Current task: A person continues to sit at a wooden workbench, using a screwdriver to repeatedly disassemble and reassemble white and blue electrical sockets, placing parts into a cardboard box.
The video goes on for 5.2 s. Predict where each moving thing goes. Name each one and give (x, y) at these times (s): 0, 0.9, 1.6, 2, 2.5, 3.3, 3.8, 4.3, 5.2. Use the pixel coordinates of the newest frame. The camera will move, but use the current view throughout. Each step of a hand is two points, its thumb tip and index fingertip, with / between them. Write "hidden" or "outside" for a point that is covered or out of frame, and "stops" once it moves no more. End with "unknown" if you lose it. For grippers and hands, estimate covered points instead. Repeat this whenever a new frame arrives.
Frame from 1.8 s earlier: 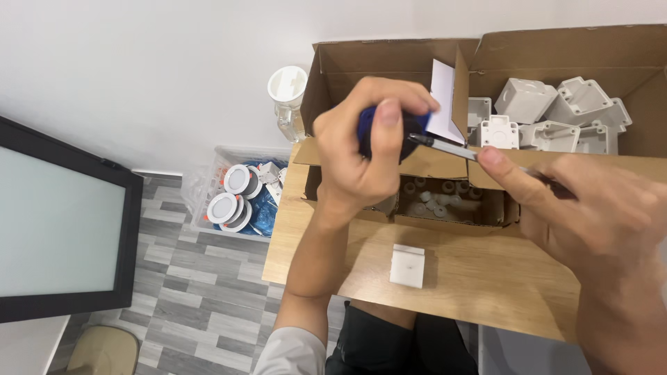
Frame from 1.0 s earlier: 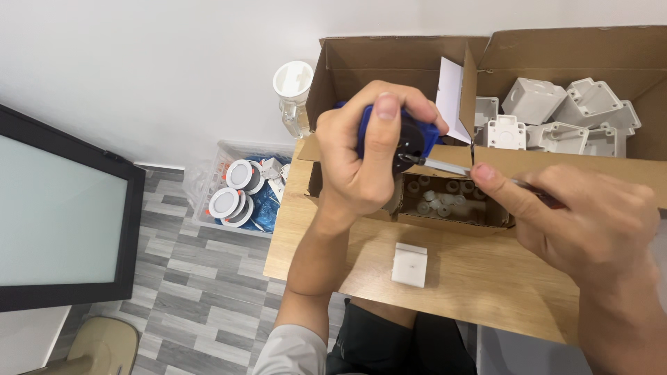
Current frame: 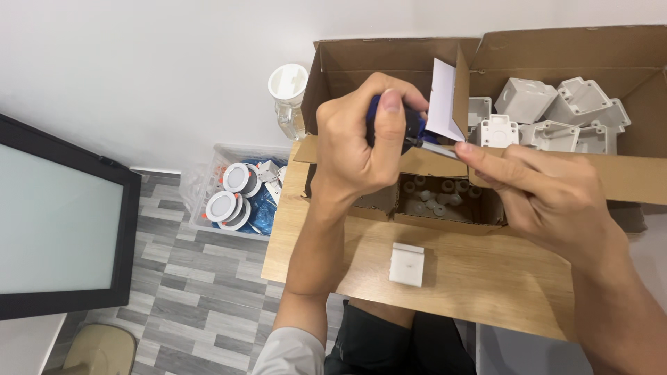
blue socket insert with flip lid and black back: (396, 124) (402, 139) (406, 131) (396, 67) (483, 119) (517, 143) (541, 137) (534, 137) (531, 136)
orange-handled screwdriver: (474, 159) (490, 180) (474, 178) (560, 119) (562, 156) (546, 190) (597, 187) outside outside
left hand: (393, 94)/(417, 107) (385, 100)/(427, 118) (392, 100)/(429, 112) (378, 75)/(397, 25) (491, 149)/(498, 73) (500, 178)/(532, 91) (497, 128)/(542, 89) (498, 133)/(542, 106) (498, 132)/(541, 109)
right hand: (485, 160)/(464, 150) (543, 169)/(471, 170) (480, 191)/(457, 166) (563, 129)/(558, 116) (546, 167)/(556, 105) (504, 185)/(562, 103) (555, 196)/(585, 108) outside/(580, 126) outside/(573, 109)

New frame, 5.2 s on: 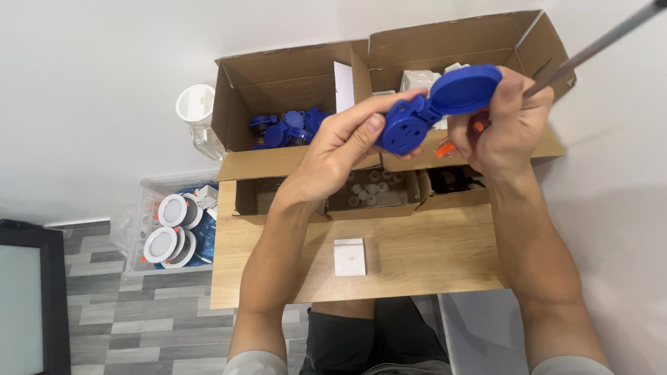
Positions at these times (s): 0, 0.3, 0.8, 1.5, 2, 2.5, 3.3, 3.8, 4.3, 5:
blue socket insert with flip lid and black back: (416, 119) (407, 130) (383, 119) (350, 120) (258, 93) hidden hidden hidden hidden hidden
orange-handled screwdriver: (542, 83) (464, 175) (483, 143) (452, 159) (362, 270) (360, 265) (429, 199) (437, 191) (434, 172) (498, 144)
empty white socket housing: (350, 257) (350, 257) (350, 257) (350, 257) (345, 261) (346, 257) (398, 143) (404, 129) (409, 105) (399, 120)
left hand: (383, 119)/(417, 94) (377, 124)/(409, 94) (380, 137)/(375, 100) (365, 145)/(356, 79) (286, 95)/(236, 98) (283, 105)/(248, 89) (402, 173)/(410, 100) (397, 155)/(394, 80) (390, 148)/(384, 62) (387, 142)/(375, 82)
right hand: (512, 79)/(448, 90) (398, 171)/(450, 110) (426, 122)/(436, 81) (409, 127)/(419, 97) (346, 290)/(336, 259) (355, 275)/(345, 252) (393, 158)/(415, 118) (397, 159)/(450, 115) (405, 128)/(454, 90) (435, 141)/(422, 70)

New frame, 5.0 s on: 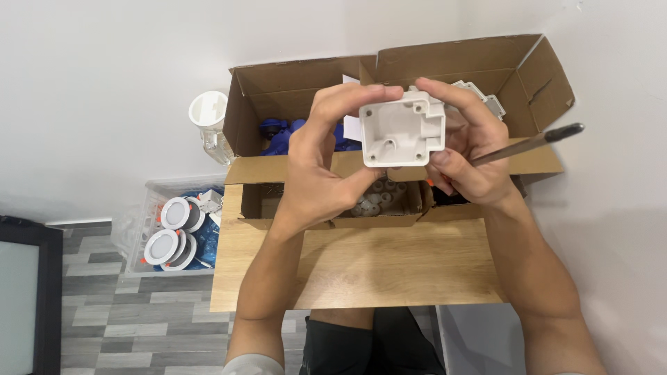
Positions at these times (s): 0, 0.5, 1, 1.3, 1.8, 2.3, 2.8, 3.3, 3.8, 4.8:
orange-handled screwdriver: (495, 155) (475, 175) (510, 176) (514, 171) (500, 91) (508, 81) (474, 154) (375, 266) (425, 258) (403, 255)
empty white socket housing: (401, 130) (400, 136) (424, 134) (448, 130) (504, 81) (501, 96) (491, 102) stops
left hand: (390, 150)/(381, 93) (409, 155)/(396, 108) (411, 150)/(412, 108) (419, 149)/(414, 111) (393, 127)/(378, 105) (371, 126)/(356, 112) (219, 134)/(198, 119) (167, 223)/(144, 221) (243, 242)/(222, 236) (240, 236)/(224, 225)
right hand: (435, 151)/(425, 84) (416, 164)/(427, 97) (458, 159)/(453, 113) (456, 160)/(483, 75) (491, 98)/(507, 69) (503, 87)/(500, 76) (451, 155)/(433, 142) (375, 272)/(356, 271) (414, 249)/(403, 258) (395, 258)/(381, 253)

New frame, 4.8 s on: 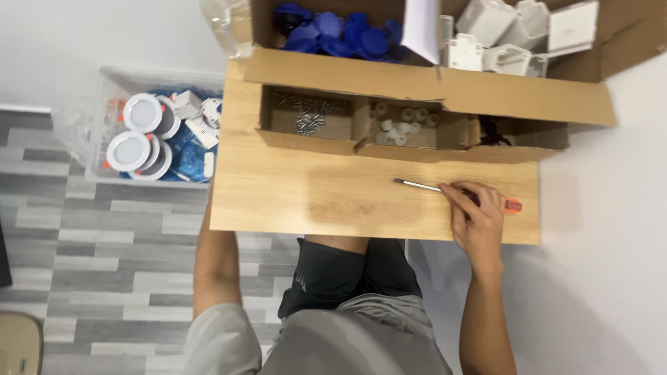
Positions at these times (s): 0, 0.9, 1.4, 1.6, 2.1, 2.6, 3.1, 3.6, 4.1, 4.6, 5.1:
orange-handled screwdriver: (459, 194) (494, 199) stops
assembled white socket box with blue lid: hidden (357, 214) (385, 203) (388, 207) (391, 214) (390, 210) (398, 207) stops
small white cable gland: hidden hidden (396, 202) (399, 204) (406, 220) (402, 207) (403, 207) (404, 208) (406, 208) (404, 207) (373, 154)
left hand: (250, 141)/(232, 125) (365, 241)/(391, 211) (400, 210)/(416, 196) (407, 215)/(414, 203) (408, 224)/(430, 213) (422, 212)/(420, 197) (407, 215)/(418, 211) (405, 219)/(424, 223) (422, 232)/(425, 202) (413, 217)/(419, 208) (361, 158)/(378, 136)
right hand: (451, 195)/(440, 188) (385, 246)/(402, 186) (403, 223)/(414, 190) (404, 223)/(415, 193) stops

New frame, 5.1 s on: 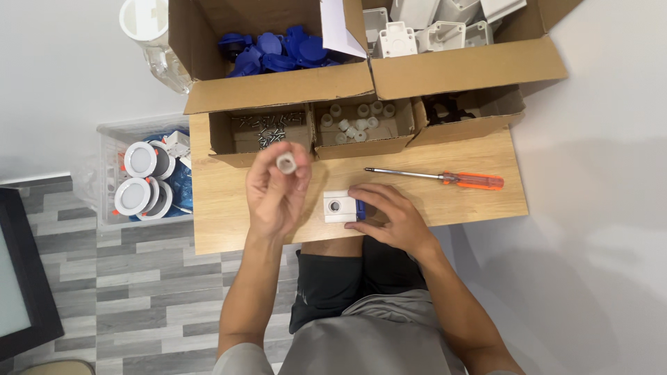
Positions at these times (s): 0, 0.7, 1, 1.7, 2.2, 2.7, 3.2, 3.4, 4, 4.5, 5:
orange-handled screwdriver: (438, 177) (438, 177) (438, 177) (438, 177) (438, 177) (439, 179) (462, 212) (457, 226) (446, 227) (444, 229) (441, 232)
small white cable gland: (286, 162) (310, 134) (305, 129) (340, 143) hidden hidden hidden hidden hidden hidden hidden
left hand: (276, 169)/(284, 145) (314, 144)/(303, 125) (283, 120)/(320, 107) (356, 147)/(347, 131) (339, 134)/(354, 137) (355, 188)/(349, 175) (359, 221)/(349, 202) (354, 218)/(348, 203) stops
right hand: (349, 224)/(350, 193) (348, 224)/(348, 194) (346, 224)/(347, 194) (347, 223)/(347, 192) (377, 222)/(385, 186) (465, 188)/(469, 173) (508, 220)/(513, 212) (506, 231)/(508, 223) (495, 228)/(494, 222) (486, 234)/(496, 227) (476, 227)/(471, 224)

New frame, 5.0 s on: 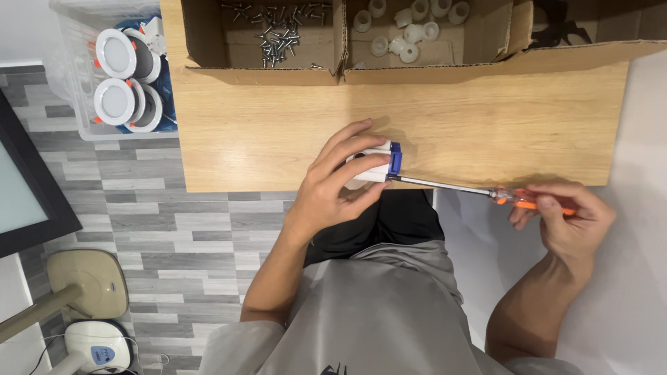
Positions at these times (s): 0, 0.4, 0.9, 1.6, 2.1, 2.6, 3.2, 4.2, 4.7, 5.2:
right hand: (542, 196)/(533, 188) (530, 213)/(548, 209) (538, 206)/(542, 197) (523, 217)/(535, 208) (533, 210)/(535, 198) (539, 201)/(530, 194) (543, 200)/(528, 192) (530, 218)/(540, 209) (538, 206)/(531, 198) (525, 222)/(548, 211)

